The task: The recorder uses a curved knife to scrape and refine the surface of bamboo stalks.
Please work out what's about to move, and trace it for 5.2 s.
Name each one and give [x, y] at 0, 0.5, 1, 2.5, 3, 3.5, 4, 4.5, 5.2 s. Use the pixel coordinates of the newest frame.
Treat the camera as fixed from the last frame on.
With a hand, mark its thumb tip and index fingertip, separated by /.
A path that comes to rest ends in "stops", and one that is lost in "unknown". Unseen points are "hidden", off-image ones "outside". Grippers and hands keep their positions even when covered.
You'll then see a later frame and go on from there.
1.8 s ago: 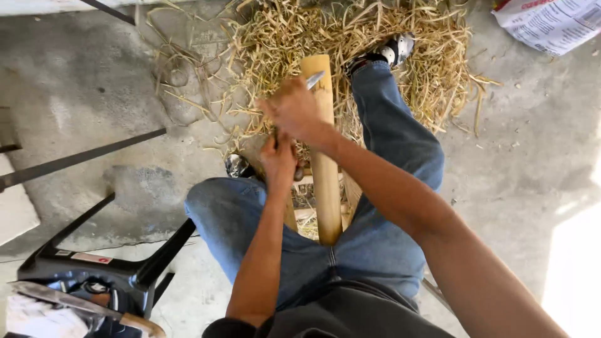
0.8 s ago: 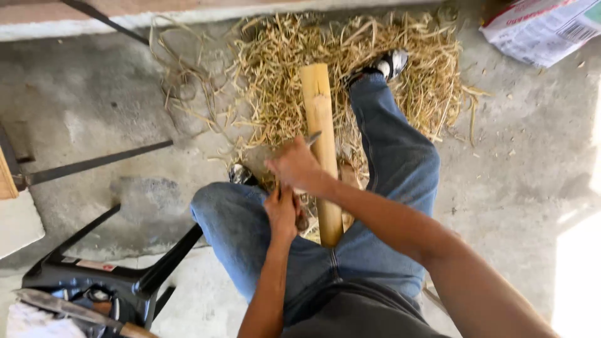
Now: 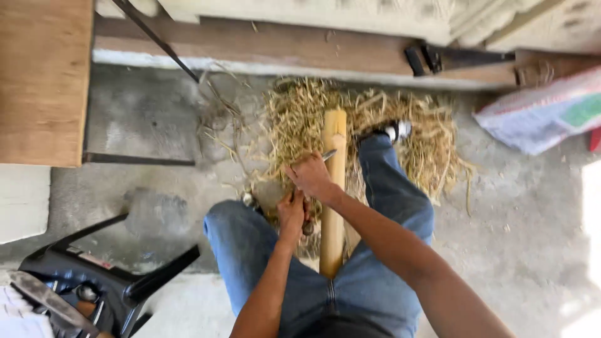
narrow curved knife with dark handle: [302, 174] [298, 137] [302, 171] [308, 146] [308, 142] [316, 148] [316, 146] [316, 145] [316, 136]
left hand: [301, 190]/[307, 201] [298, 146]/[303, 161] [300, 181]/[303, 189] [306, 158]/[309, 165] [307, 155]/[311, 162] [314, 149]/[312, 149] [330, 148]/[304, 152] [329, 149]/[304, 151] [334, 141]/[309, 141]
right hand: [282, 172]/[301, 179] [283, 125]/[297, 139] [286, 160]/[301, 171] [295, 131]/[306, 146] [289, 135]/[303, 146] [368, 130]/[358, 147] [349, 126]/[347, 139] [350, 125]/[345, 139] [351, 114]/[351, 130]

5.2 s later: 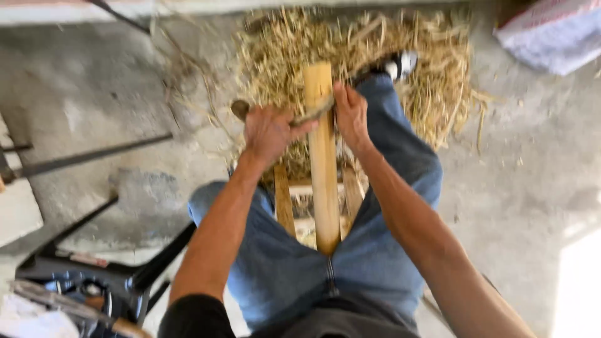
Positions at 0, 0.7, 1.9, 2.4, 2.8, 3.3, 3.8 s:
narrow curved knife with dark handle: [298, 120] [301, 119] [299, 114] [296, 114] [291, 87] [288, 152] [292, 142]
left hand: [318, 129]/[288, 129] [320, 125]/[289, 131] [317, 124]/[284, 123] [313, 121]/[282, 123] [303, 91]/[276, 104] [298, 153]/[274, 167] [305, 142]/[279, 160]
right hand: [338, 84]/[341, 103] [339, 78]/[339, 94] [341, 79]/[338, 98] [339, 81]/[336, 93] [343, 51]/[339, 77] [310, 128]/[310, 146] [312, 115]/[314, 136]

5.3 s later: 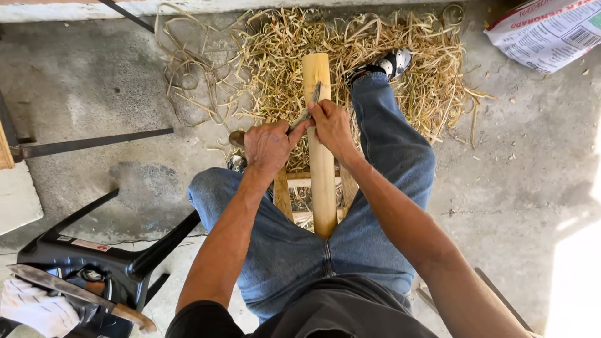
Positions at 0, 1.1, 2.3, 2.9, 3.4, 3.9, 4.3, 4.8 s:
narrow curved knife with dark handle: [296, 123] [294, 119] [301, 86] [291, 52] [230, 172] [224, 193] [439, 140] [515, 294]
left hand: [308, 127]/[284, 139] [300, 120]/[280, 130] [291, 69]/[287, 74] [279, 46]/[273, 47] [241, 181]/[256, 186] [235, 212]/[252, 208] [264, 187]/[258, 182] [265, 177]/[256, 178]
right hand: [310, 103]/[313, 120] [307, 100]/[314, 117] [345, 50]/[338, 75] [341, 5]/[334, 32] [270, 215]/[267, 189] [252, 258]/[247, 226] [403, 192]/[419, 187] [476, 302]/[487, 310]

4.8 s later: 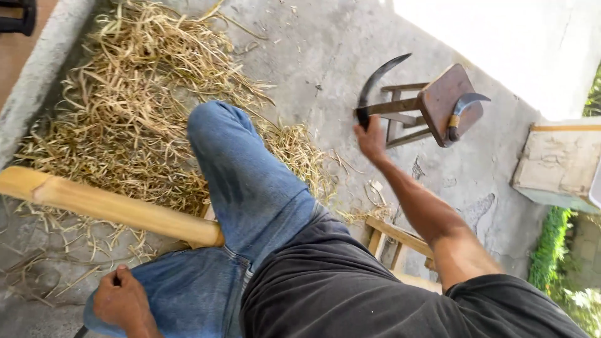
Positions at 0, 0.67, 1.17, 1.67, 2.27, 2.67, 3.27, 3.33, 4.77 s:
narrow curved knife with dark handle: [367, 86] [447, 95] [438, 100] [438, 100] [438, 100] [438, 100] hidden hidden hidden
broad curved knife with yellow-banded handle: [461, 104] [461, 104] [458, 112] [368, 63] outside outside [6, 260] [14, 255] [22, 259]
yellow bamboo stalk: [111, 207] [111, 207] [111, 207] [111, 207] [97, 213] [119, 203] [130, 208] stops
left hand: [122, 268]/[121, 276] [109, 269]/[111, 281] [119, 266]/[120, 277] [124, 232]/[131, 228] [33, 317]/[43, 311] [52, 301]/[65, 290] [66, 253]/[88, 251] [68, 249]/[90, 249] [76, 257]/[100, 256]
right hand: [355, 124]/[366, 119] [442, 118]/[461, 112] [436, 136]/[455, 134] [344, 82]/[353, 67] [120, 251]/[95, 211] [134, 243]/[131, 212] outside outside/[10, 250] outside/[31, 251]

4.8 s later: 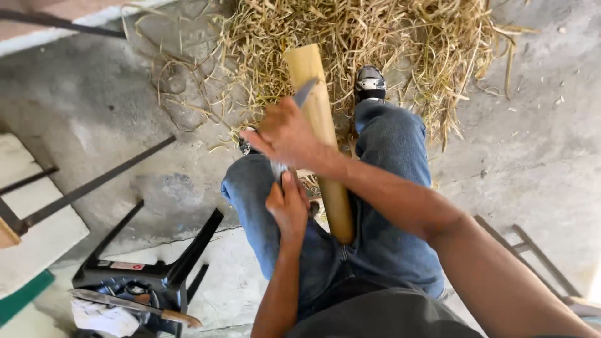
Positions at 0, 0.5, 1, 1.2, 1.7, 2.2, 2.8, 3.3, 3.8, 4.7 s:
broad curved knife with yellow-banded handle: [278, 155] [282, 138] [259, 168] [279, 121] [267, 177] [275, 171] [269, 142] [280, 112] [266, 138] [279, 111]
left hand: [287, 172]/[298, 186] [291, 157]/[299, 172] [268, 197]/[282, 211] [286, 154]/[294, 172] [275, 192]/[285, 208] [282, 182]/[284, 192] [280, 157]/[288, 176] [285, 138]/[290, 157] [272, 157]/[281, 177] [284, 131]/[289, 152]
right hand: [242, 136]/[277, 143] [251, 111]/[279, 125] [227, 161]/[262, 161] [244, 109]/[276, 117] [234, 156]/[267, 159] [257, 132]/[271, 134] [239, 108]/[270, 122] [248, 88]/[279, 103] [238, 109]/[270, 122] [253, 76]/[281, 94]

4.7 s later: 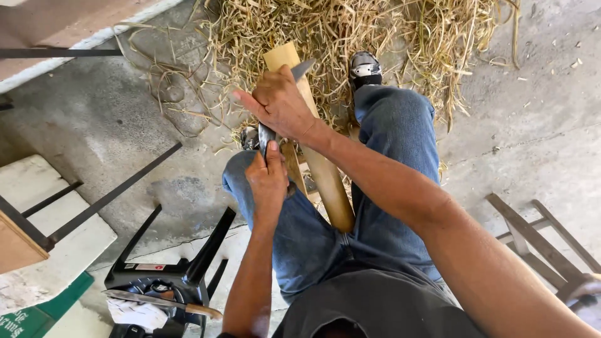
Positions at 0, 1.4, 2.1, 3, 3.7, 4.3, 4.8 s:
broad curved knife with yellow-banded handle: [267, 127] [267, 131] [269, 142] [274, 177] [269, 162] [276, 171] [248, 188]
left hand: [274, 144]/[282, 163] [275, 149]/[284, 163] [282, 158]/[291, 170] [282, 192]/[293, 206] [278, 175]/[288, 190] [282, 184]/[294, 195] [261, 211]/[277, 218]
right hand: [237, 99]/[267, 111] [228, 112]/[262, 120] [234, 125]/[265, 132] [242, 159]/[275, 162] [235, 148]/[268, 150] [241, 156]/[264, 148] [291, 156]/[300, 136]

